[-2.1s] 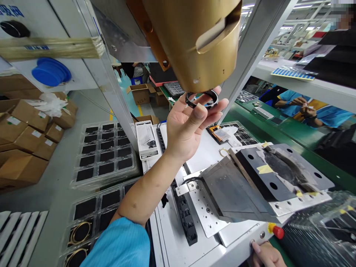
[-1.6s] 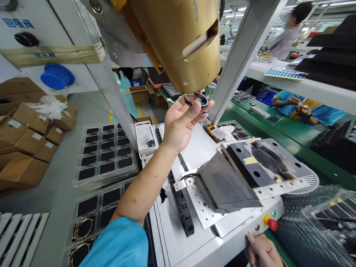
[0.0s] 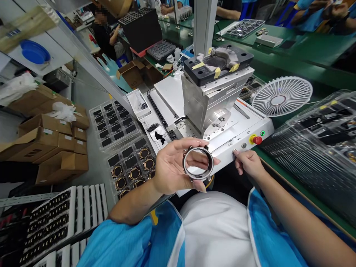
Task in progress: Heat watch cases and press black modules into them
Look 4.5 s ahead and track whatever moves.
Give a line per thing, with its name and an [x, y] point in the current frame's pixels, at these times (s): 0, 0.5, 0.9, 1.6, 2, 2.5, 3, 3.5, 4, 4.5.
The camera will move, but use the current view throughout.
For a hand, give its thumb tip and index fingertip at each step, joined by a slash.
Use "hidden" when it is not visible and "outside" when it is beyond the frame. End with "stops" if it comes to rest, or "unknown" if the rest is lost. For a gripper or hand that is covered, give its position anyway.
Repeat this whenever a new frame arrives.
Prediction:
round metal watch case: [197, 163] [199, 160] [198, 160] [199, 162] [202, 160] [201, 153] [209, 155] [210, 157] [211, 159] [211, 160]
left hand: [210, 207]/[198, 147] [210, 202]/[199, 145] [210, 195]/[197, 145] [206, 194]/[198, 148] [213, 188]/[201, 148] [204, 162]/[200, 147] [208, 163]/[210, 145] [213, 167]/[212, 146] [212, 164]/[210, 146] [214, 169]/[213, 150]
right hand: [232, 150]/[237, 169] [232, 150]/[237, 169] [232, 150]/[237, 169] [232, 150]/[237, 169] [233, 150]/[237, 169] [195, 163]/[197, 146] [205, 163]/[204, 146] [207, 166]/[206, 148] outside [355, 155]/outside

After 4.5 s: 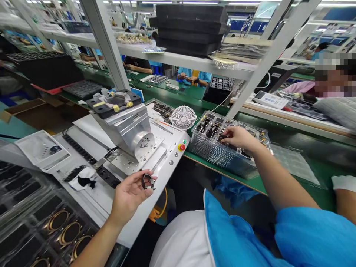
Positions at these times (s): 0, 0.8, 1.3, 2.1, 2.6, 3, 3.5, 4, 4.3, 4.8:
round metal watch case: [147, 182] [148, 197] [151, 200] [154, 190] [150, 191] [151, 204] [151, 200] [146, 189] [149, 188] [149, 187]
round black display module: [224, 136] [166, 178] [160, 174] [158, 173] [153, 167] [159, 179] [163, 170] [168, 174] [165, 180] [159, 183]
left hand: [152, 189]/[147, 172] [153, 213]/[153, 183] [153, 220]/[155, 177] [155, 203]/[158, 175] [152, 208]/[152, 170] [152, 228]/[158, 184] [152, 223]/[157, 178] [147, 206]/[148, 177] [153, 207]/[148, 176] [158, 205]/[149, 177]
right hand: [220, 141]/[225, 136] [172, 177]/[166, 186] [168, 175]/[160, 180] [163, 169]/[165, 172] [159, 149]/[168, 147] [159, 175]/[154, 177] [160, 173]/[163, 165] [166, 174]/[171, 171] [163, 179]/[169, 180] [156, 183]/[164, 183]

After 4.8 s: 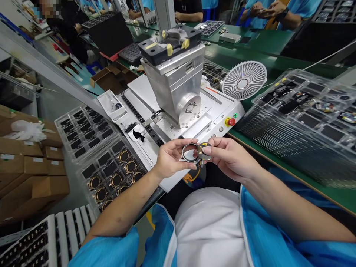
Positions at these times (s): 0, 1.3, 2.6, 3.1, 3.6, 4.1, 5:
round black display module: [204, 151] [194, 153] stops
right hand: [202, 151]/[208, 153] [195, 159]/[203, 145] [193, 156]/[203, 144] [191, 155]/[203, 143] [187, 157]/[201, 149] [189, 159]/[198, 149] [190, 156]/[200, 139]

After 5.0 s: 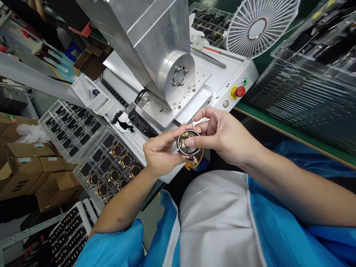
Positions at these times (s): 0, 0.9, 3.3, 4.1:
left hand: [197, 164]/[184, 130] [197, 174]/[184, 137] [195, 167]/[184, 132] [189, 163]/[182, 129]
right hand: [180, 149]/[195, 121] [183, 154]/[199, 145] [176, 153]/[202, 146] [173, 148]/[205, 145]

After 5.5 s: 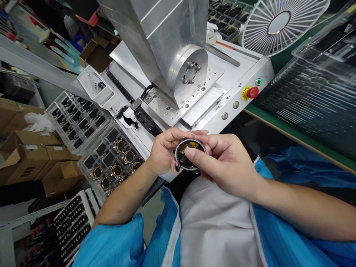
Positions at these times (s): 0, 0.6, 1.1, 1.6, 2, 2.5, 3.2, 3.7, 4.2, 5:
round metal watch case: [190, 154] [188, 153] [189, 153] [191, 146] [193, 146] [191, 150] [190, 151] [194, 150] [196, 142] [195, 144]
round black display module: [190, 154] [188, 152] [189, 152] [191, 145] [193, 145] [191, 149] [190, 151] [194, 149] [195, 142] [195, 144]
left hand: [183, 172]/[190, 143] [182, 173]/[189, 141] [182, 174]/[190, 139] [196, 173]/[184, 137] [201, 169]/[192, 137] unknown
right hand: [182, 151]/[216, 169] [183, 150]/[216, 167] [181, 153]/[216, 167] [175, 153]/[203, 150] [181, 148]/[203, 148] [176, 158]/[205, 154] [176, 160]/[204, 154] [185, 152]/[202, 149] [203, 136]/[207, 149] [203, 138]/[215, 155]

